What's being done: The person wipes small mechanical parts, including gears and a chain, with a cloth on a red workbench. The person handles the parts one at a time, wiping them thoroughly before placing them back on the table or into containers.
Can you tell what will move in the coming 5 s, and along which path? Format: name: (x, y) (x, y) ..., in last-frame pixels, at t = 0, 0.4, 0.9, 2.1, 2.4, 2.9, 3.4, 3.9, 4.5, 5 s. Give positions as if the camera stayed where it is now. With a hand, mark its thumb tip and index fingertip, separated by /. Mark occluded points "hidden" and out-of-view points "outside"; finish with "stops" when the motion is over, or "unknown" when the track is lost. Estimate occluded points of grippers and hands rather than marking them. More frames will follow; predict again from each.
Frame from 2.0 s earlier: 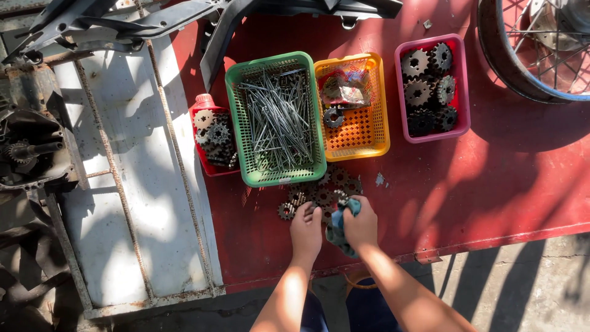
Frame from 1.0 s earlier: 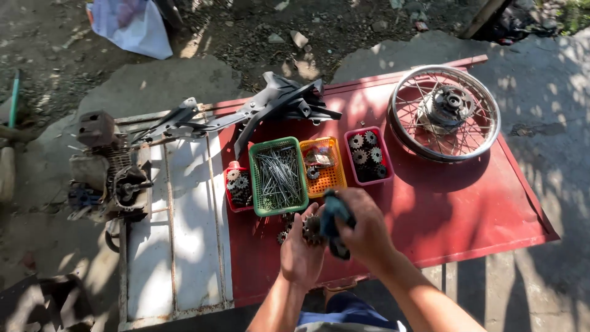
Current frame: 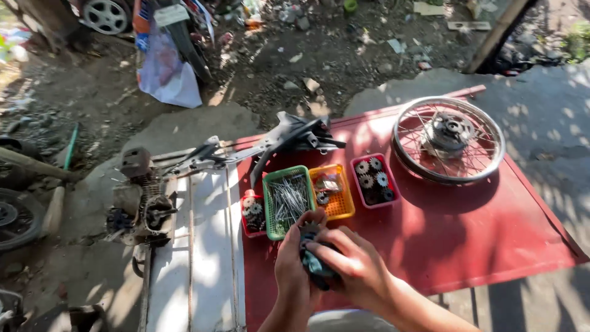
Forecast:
blue-green cloth rag: (316, 258) (323, 266) (325, 256) (293, 260) (297, 265) (298, 264) (295, 259) (305, 282) (304, 266) (318, 261)
small brownish steel sprocket: (311, 228) (288, 242) (289, 249) hidden hidden (283, 235) (272, 234) (259, 232) (268, 240) hidden
left hand: (296, 228)/(315, 215) (267, 228)/(293, 215) (267, 231)/(294, 221) (271, 234)/(294, 218) (276, 234)/(296, 216) (261, 231)/(295, 213) (263, 238)/(290, 221) (238, 233)/(271, 212) (248, 246)/(280, 224) (298, 241)/(313, 225)
right hand: (318, 276)/(306, 246) (324, 248)/(311, 231) (340, 255)/(323, 220) (294, 277)/(284, 242) (300, 277)/(280, 245) (305, 269)/(285, 239) (294, 266)/(281, 239) (305, 271)/(288, 251) (309, 266)/(293, 244) (320, 252)/(307, 230)

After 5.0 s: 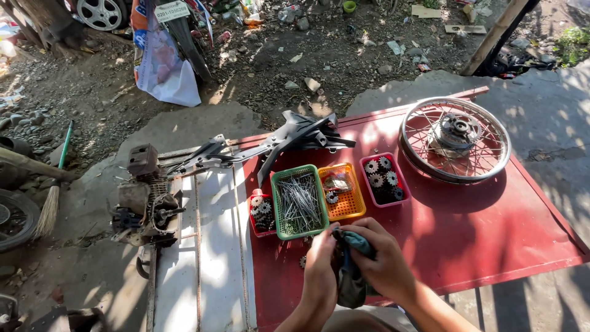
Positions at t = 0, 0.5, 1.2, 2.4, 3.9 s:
blue-green cloth rag: (352, 263) (326, 254) (316, 249) (338, 252) (356, 247)
left hand: (330, 242)/(342, 226) (310, 242)/(314, 230) (293, 231)/(297, 221) (312, 233)/(313, 220) (307, 239)/(327, 231)
right hand: (353, 254)/(339, 231) (325, 250)/(314, 230) (314, 235)/(309, 221) (333, 254)/(321, 234) (354, 244)/(345, 226)

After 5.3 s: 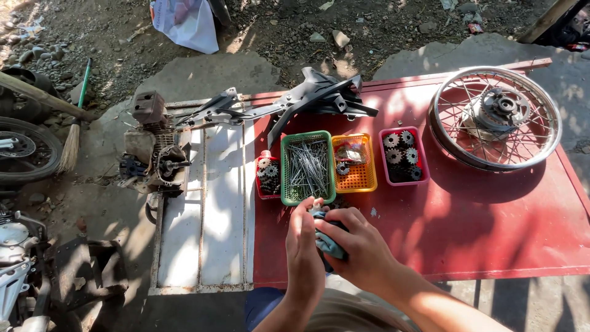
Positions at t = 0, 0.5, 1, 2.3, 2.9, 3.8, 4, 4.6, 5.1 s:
blue-green cloth rag: (328, 240) (357, 256) (333, 252) (354, 270) (342, 275) (348, 268) (337, 263) (348, 267) (320, 244)
small brownish steel sprocket: hidden (317, 215) hidden (315, 227) (314, 226) (311, 225) (299, 226) (307, 229) hidden
left hand: (304, 218)/(316, 200) (306, 213)/(314, 198) (306, 213)/(325, 193) (289, 216)/(332, 207) (306, 223)/(329, 200) (293, 227)/(323, 209) (262, 211)/(307, 199) (289, 241)/(316, 209) (270, 207)/(314, 191)
right hand: (324, 252)/(315, 223) (349, 228)/(332, 220) (329, 262)/(312, 235) (344, 242)/(327, 244) (330, 247)/(313, 240) (339, 232)/(325, 227) (334, 243)/(318, 234) (332, 228)/(315, 225) (323, 256)/(304, 226)

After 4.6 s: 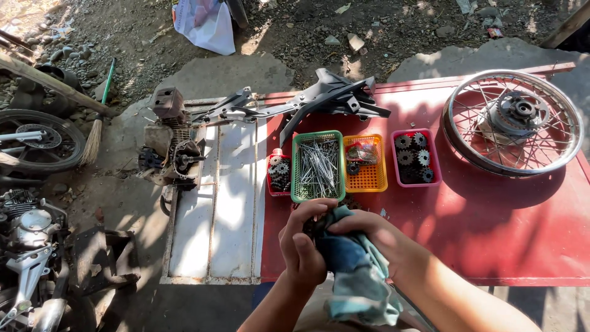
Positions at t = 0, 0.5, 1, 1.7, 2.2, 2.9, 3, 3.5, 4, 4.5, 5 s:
blue-green cloth rag: (356, 267) (328, 242) (336, 233) (347, 231) (341, 253) (355, 226) (341, 230) (359, 230) (371, 239) (366, 240) (338, 245)
small brownish steel sprocket: (316, 226) hidden hidden hidden (325, 217) (335, 204) (336, 202) (342, 195) (357, 201) (337, 204) (348, 188)
left hand: (298, 236)/(325, 207) (281, 204)/(325, 191) (292, 198)/(330, 188) (300, 193)/(338, 184) (287, 194)/(322, 185) (330, 202)/(353, 211) (323, 197)/(347, 194) (337, 202)/(347, 191) (353, 207)/(356, 206) (336, 209)/(339, 208) (339, 224)/(337, 224)
right hand: (341, 228)/(325, 224) (331, 254)/(313, 224) (337, 239)/(322, 216) (345, 233)/(333, 208) (344, 265)/(325, 236) (352, 222)/(347, 201) (341, 247)/(330, 211) (353, 214)/(352, 195) (370, 215)/(366, 214) (363, 218)/(363, 218) (340, 225)/(347, 224)

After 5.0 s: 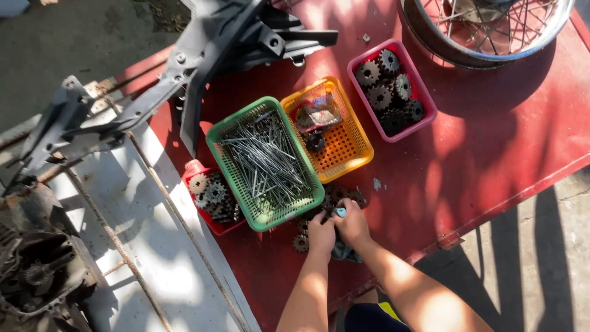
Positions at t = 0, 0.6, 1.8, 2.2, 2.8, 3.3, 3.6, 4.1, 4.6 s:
blue-green cloth rag: (343, 242) (355, 172) (346, 248) (362, 281) outside outside outside outside outside
small brownish steel sprocket: (334, 180) (340, 143) (326, 153) stops
small black sprocket: hidden hidden hidden (336, 251) (342, 292) outside outside outside hidden
left hand: (332, 216)/(325, 212) (327, 210)/(324, 204) (334, 222)/(327, 211) (327, 240)/(327, 233) (282, 296)/(300, 264) outside outside outside outside
right hand: (332, 215)/(338, 207) (349, 143)/(351, 138) (330, 215)/(332, 208) (340, 257)/(341, 250) outside outside outside outside outside

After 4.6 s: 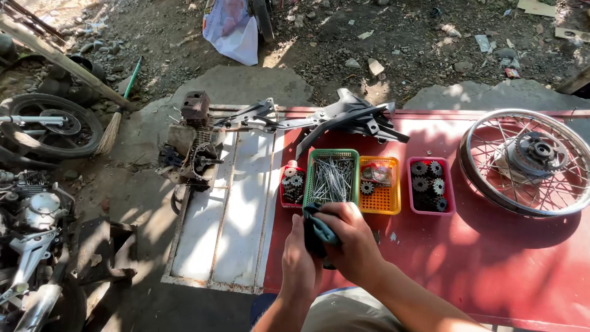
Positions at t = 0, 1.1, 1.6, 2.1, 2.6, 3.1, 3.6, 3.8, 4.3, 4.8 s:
blue-green cloth rag: (319, 231) (330, 242) (349, 233) (333, 249) (367, 214) (353, 232) (352, 225) (336, 248) (333, 244) (338, 245)
small black sprocket: hidden hidden (323, 226) (322, 229) (321, 232) (325, 239) (328, 247) (314, 233) (320, 227) (321, 236)
left hand: (293, 220)/(320, 215) (311, 210)/(324, 195) (305, 210)/(327, 198) (301, 215)/(333, 210) (316, 223)/(321, 214) (336, 229)/(341, 218) (324, 224)/(345, 220) (298, 215)/(323, 208) (298, 218)/(329, 204) (295, 222)/(330, 210)
right hand: (319, 241)/(313, 216) (332, 257)/(319, 228) (350, 252)/(342, 213) (332, 273)/(321, 240) (378, 212)/(378, 188) (355, 227)/(348, 202) (349, 236)/(344, 200) (339, 267)/(326, 228) (335, 265)/(328, 230) (333, 264)/(331, 229)

